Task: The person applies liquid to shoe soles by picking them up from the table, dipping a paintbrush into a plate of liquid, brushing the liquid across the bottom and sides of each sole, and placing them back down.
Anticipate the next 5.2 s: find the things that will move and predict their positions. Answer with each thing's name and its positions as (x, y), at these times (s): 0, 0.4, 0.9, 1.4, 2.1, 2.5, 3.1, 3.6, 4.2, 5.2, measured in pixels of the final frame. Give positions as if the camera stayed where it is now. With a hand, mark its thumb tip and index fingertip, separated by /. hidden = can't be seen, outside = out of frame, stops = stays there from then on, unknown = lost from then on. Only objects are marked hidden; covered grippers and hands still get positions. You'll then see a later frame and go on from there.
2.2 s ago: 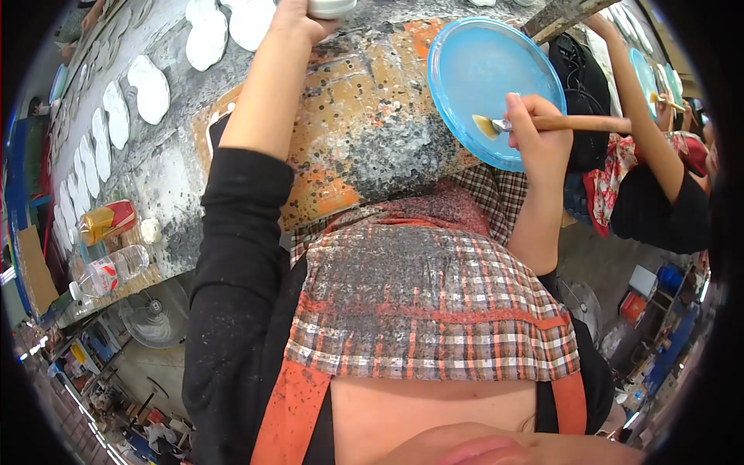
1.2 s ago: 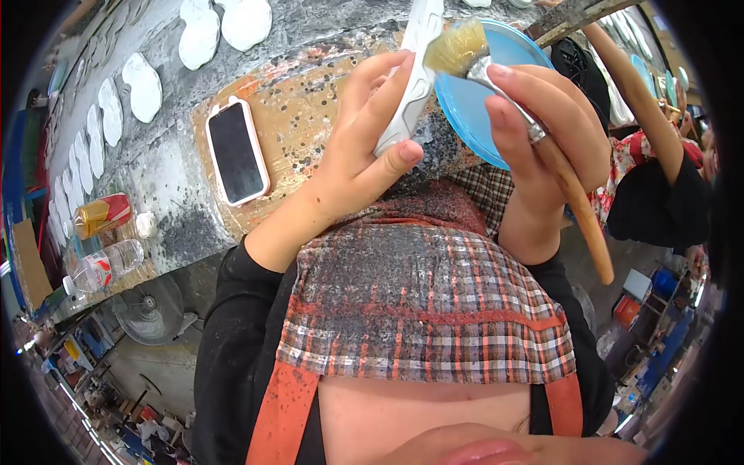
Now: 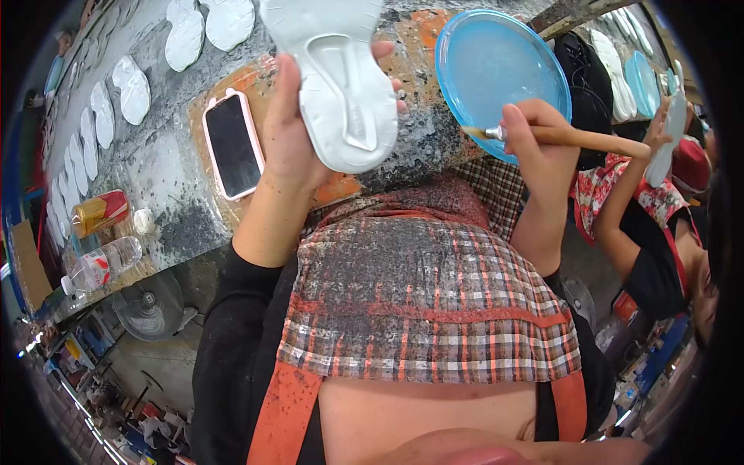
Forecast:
wooden-handled paintbrush: (556, 136) (567, 126) (545, 213) (566, 168) (583, 125) (535, 141) (567, 154) (593, 135) (562, 131) (552, 210)
white shoe sole: (335, 64) (390, 72) (290, 56) (395, 70) (388, 63) (390, 69) (369, 56) (395, 71) (307, 74) (421, 84)
left hand: (274, 55)/(361, 30) (311, 39)/(425, 29) (206, 95)/outside (306, 33)/(403, 16) (338, 38)/(416, 34) (344, 28)/(390, 26) (314, 21)/(393, 9) (344, 21)/(458, 49) (263, 38)/(358, 14) (302, 49)/(450, 26)
right hand: (504, 108)/(506, 120) (499, 123)/(488, 96) (469, 225)/(481, 188) (503, 146)/(506, 130) (534, 88)/(535, 78) (459, 105)/(473, 84) (482, 117)/(484, 81) (538, 83)/(544, 59) (515, 99)/(518, 118) (517, 262)/(513, 195)

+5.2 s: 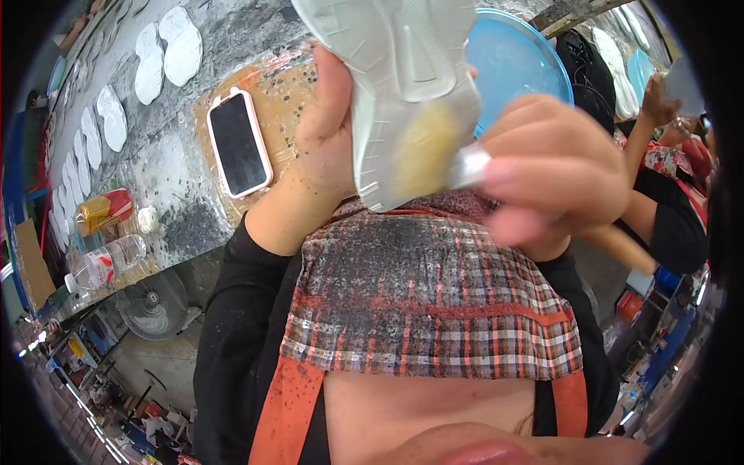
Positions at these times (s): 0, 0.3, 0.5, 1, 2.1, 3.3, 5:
wooden-handled paintbrush: (535, 198) (583, 121) (577, 104) (556, 127) (546, 131) (581, 63) (547, 111)
white shoe sole: (407, 81) (402, 89) (376, 90) (326, 75) (320, 49) (366, 83) (180, 40)
left hand: (292, 52)/(436, 24) (326, 59)/(423, 56) (295, 60)/(394, 41) (254, 56)/(355, 19) (237, 40)/outside (281, 36)/(391, 15) outside
right hand: (501, 251)/(495, 184) (543, 109)/(547, 81) (529, 66)/(531, 61) (508, 99)/(510, 119) (474, 92)/(489, 92) (536, 19)/(520, 28) (499, 95)/(507, 114)

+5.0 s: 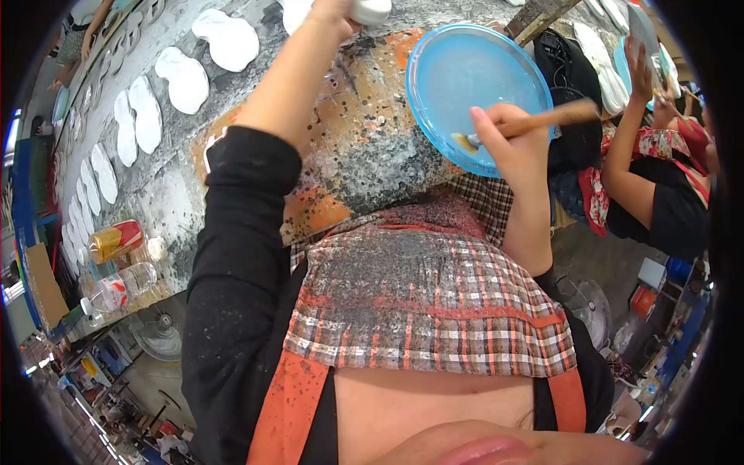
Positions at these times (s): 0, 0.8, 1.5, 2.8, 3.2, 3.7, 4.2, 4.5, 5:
wooden-handled paintbrush: (525, 124) (503, 154) (480, 190) (483, 218) (518, 183) (538, 159) (477, 175) (465, 189) (482, 204)
white shoe sole: (370, 9) (362, 106) (355, 89) (273, 119) (306, 116) (365, 125) (348, 115) (352, 119) (337, 127)
left hand: outside (362, 167)/(359, 89) (388, 159)/(356, 74) (203, 151)/(299, 59) (210, 121)/(313, 42) (282, 101)/(378, 82) (298, 75)/(358, 68) (282, 81)/(317, 61) (295, 85)/(359, 75)
right hand: (476, 114)/(486, 132) (441, 132)/(450, 90) (425, 162)/(428, 141) (405, 232)/(410, 206) (458, 177)/(460, 162) (477, 140)/(473, 124) (423, 171)/(429, 142) (403, 171)/(405, 146) (419, 181)/(400, 149)

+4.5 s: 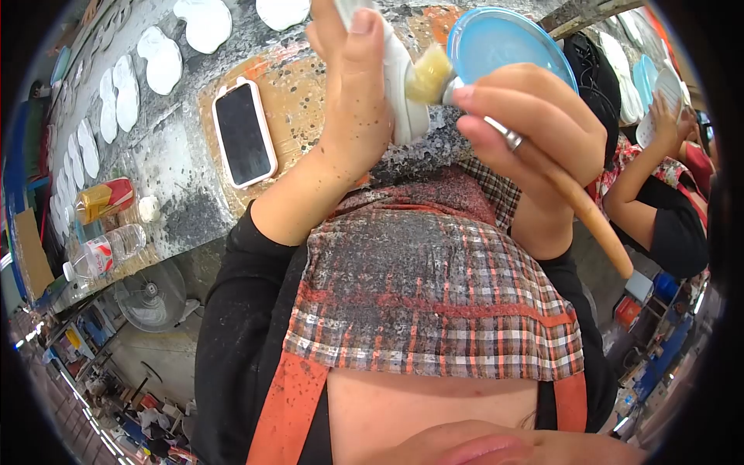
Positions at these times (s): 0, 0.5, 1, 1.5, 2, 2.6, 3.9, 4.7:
wooden-handled paintbrush: (525, 151) (560, 160) (575, 108) (556, 111) (572, 105) (567, 156) (520, 143) (555, 133)
white shoe sole: (398, 70) (385, 73) (385, 92) (302, 74) (404, 82) (420, 85) (319, 40) (345, 51)
left hand: (333, 14)/(364, 8) (344, 23)/(419, 23) (355, 17)/(468, 67) (279, 36)/(341, 5) (331, 40)/(433, 47) (311, 36)/(440, 25) (259, 70)/outside (249, 33)/outside
right hand: (459, 125)/(470, 97) (489, 132)/(490, 86) (528, 74)/(533, 46) (516, 97)/(521, 116) (517, 92)/(518, 60) (528, 147)/(531, 111) (431, 120)/(449, 97) (478, 119)/(485, 114)

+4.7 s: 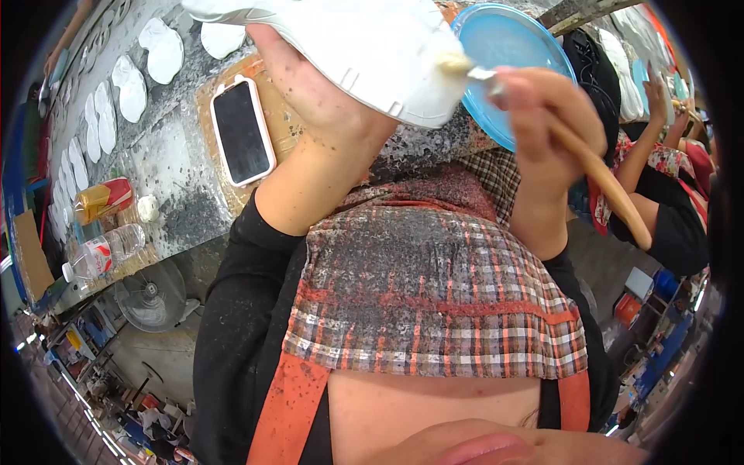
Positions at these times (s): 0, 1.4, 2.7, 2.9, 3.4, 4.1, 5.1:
wooden-handled paintbrush: (556, 128) (598, 60) (566, 111) (566, 112) (563, 114) (551, 99) (567, 107)
white shoe sole: (343, 46) (400, 73) (225, 6) stops
left hand: (247, 30)/outside (295, 27)/(413, 9) (311, 38)/(334, 36) (316, 62)/(336, 58) (322, 140)/(330, 132) (341, 174)/(346, 159) (342, 172)/(346, 159)
right hand: (478, 114)/(485, 109) (563, 24)/(546, 32) (540, 81)/(529, 87) (540, 84)/(529, 90) (538, 84)/(526, 91) (506, 84)/(514, 105) (525, 81)/(529, 102)

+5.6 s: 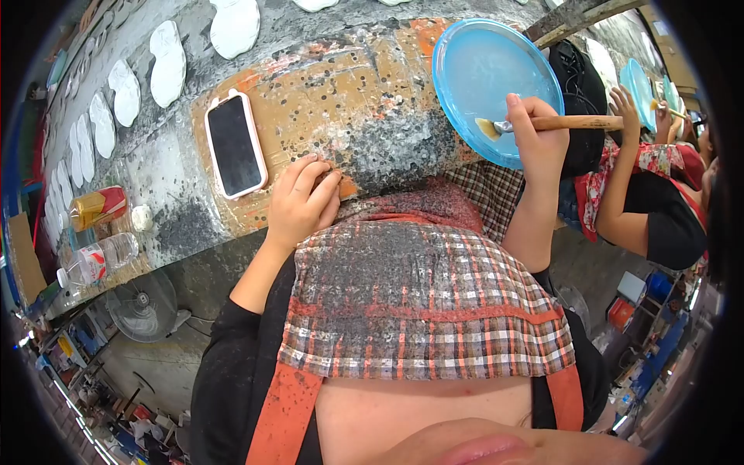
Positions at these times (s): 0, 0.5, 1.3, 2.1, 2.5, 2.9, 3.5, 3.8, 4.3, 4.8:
wooden-handled paintbrush: (550, 123) (547, 125) (547, 128) (539, 135) (543, 132) (539, 138) (553, 126) (543, 133) (537, 138) (544, 137)
white shoe sole: hidden hidden outside outside (357, 3) (330, 86) (421, 79) (421, 84) (387, 81) (331, 82)
left hand: (332, 186)/(336, 174) (332, 187)/(336, 174) (342, 146)/(347, 135) outside outside (286, 73)/(350, 64) (410, 144)/(418, 75) (408, 140)/(421, 75) (383, 103)/(380, 56) (268, 66)/(359, 44)
right hand: (509, 98)/(512, 118) (504, 101)/(508, 121) (506, 99)/(508, 121) (493, 105)/(495, 127) (504, 100)/(503, 119) (492, 109)/(498, 127) (507, 91)/(522, 66) (494, 106)/(505, 85) (493, 109)/(498, 103) (499, 117)/(501, 125)

